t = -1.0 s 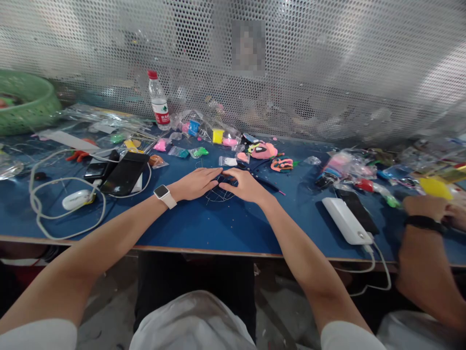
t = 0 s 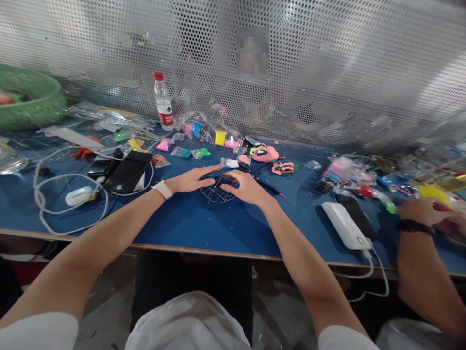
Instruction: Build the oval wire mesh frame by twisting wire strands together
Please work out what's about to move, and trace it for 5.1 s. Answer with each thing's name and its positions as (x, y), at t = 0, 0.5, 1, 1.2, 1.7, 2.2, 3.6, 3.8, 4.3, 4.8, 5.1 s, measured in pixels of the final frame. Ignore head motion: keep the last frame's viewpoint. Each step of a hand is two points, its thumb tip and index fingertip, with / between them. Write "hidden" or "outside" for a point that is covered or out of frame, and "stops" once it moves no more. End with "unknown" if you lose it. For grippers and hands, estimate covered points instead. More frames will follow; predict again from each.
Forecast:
left hand: (217, 184)/(224, 168) (210, 192)/(220, 173) (207, 196)/(218, 171) (207, 197)/(218, 171) (207, 198)/(218, 171) (207, 199)/(218, 171) (212, 188)/(219, 173) (210, 191)/(218, 173) (205, 199)/(217, 173) stops

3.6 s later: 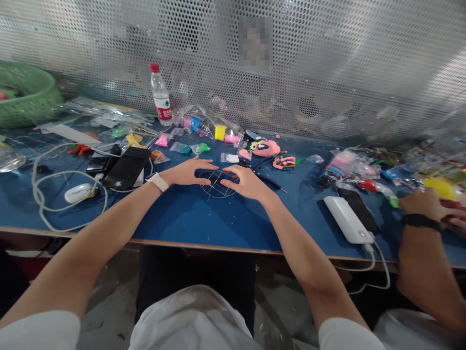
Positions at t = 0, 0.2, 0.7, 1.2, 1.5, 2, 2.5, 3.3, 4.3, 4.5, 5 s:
oval wire mesh frame: (217, 183) (217, 183) (218, 183) (218, 184) (218, 184) (218, 183) (221, 172) (225, 176) stops
left hand: (212, 184)/(219, 169) (210, 187)/(218, 169) (206, 195)/(217, 168) (205, 196)/(217, 168) (206, 195)/(217, 169) (207, 195)/(215, 172) (211, 184)/(210, 159) (216, 169)/(214, 157) (213, 162)/(211, 169) (213, 161)/(210, 169) (215, 158)/(212, 167)
right hand: (220, 181)/(219, 171) (220, 181)/(218, 171) (220, 181)/(219, 172) (220, 181)/(219, 172) (220, 181)/(219, 172) (222, 191)/(220, 167) (225, 186)/(226, 159) (239, 157)/(237, 164) stops

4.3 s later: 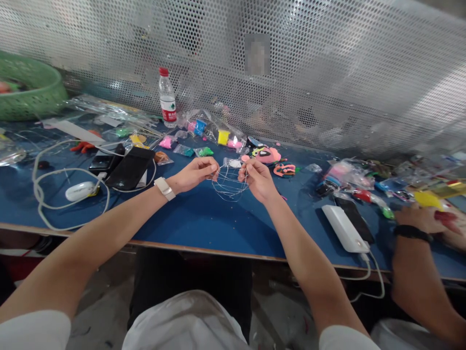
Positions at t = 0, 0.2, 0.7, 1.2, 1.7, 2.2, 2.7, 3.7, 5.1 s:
left hand: (219, 167)/(215, 173) (219, 166)/(215, 173) (220, 163)/(216, 171) (216, 154)/(210, 164) (218, 157)/(211, 166) (219, 167)/(216, 170) (221, 167)/(214, 173) (221, 167)/(209, 177) (213, 170)/(204, 175)
right hand: (246, 164)/(244, 169) (245, 164)/(244, 169) (244, 161)/(241, 168) (238, 168)/(240, 163) (234, 174)/(239, 171) (240, 167)/(242, 167) stops

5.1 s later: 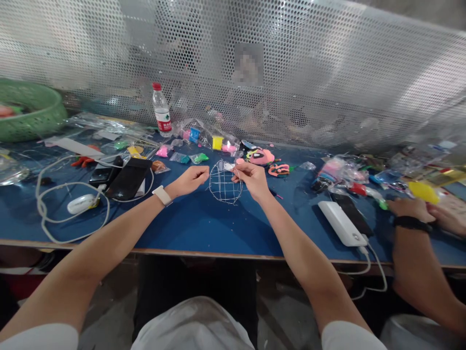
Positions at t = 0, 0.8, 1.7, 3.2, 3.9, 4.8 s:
oval wire mesh frame: (225, 182) (225, 181) (222, 180) (217, 189) (217, 194) (217, 194)
left hand: (208, 175)/(199, 180) (207, 174)/(200, 180) (208, 169)/(204, 177) (208, 168)/(207, 167) (222, 189)/(226, 179) (200, 162)/(209, 164)
right hand: (232, 170)/(234, 170) (233, 169)/(233, 169) (233, 168)/(231, 170) (225, 186)/(223, 177) (215, 193)/(214, 165) (236, 176)/(226, 156)

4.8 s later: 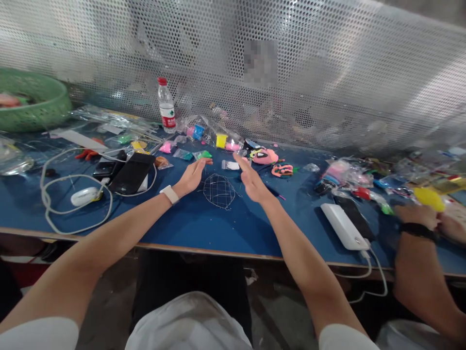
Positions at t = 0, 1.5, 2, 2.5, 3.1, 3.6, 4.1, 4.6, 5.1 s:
small bag of orange clay: (162, 162) (162, 162) (162, 162) (162, 162) hidden hidden hidden (219, 176) (227, 173)
left hand: (203, 159)/(212, 161) (209, 172)/(209, 176) (212, 170)/(202, 177) (211, 169)/(203, 177) (179, 163)/(183, 157) (175, 164)/(179, 162) unknown
right hand: (239, 175)/(230, 154) (229, 175)/(225, 178) (230, 172)/(227, 176) (230, 173)/(227, 176) (228, 176)/(224, 178) (227, 178)/(223, 179) (226, 177)/(223, 178) (223, 185)/(216, 170) (229, 182)/(220, 169)

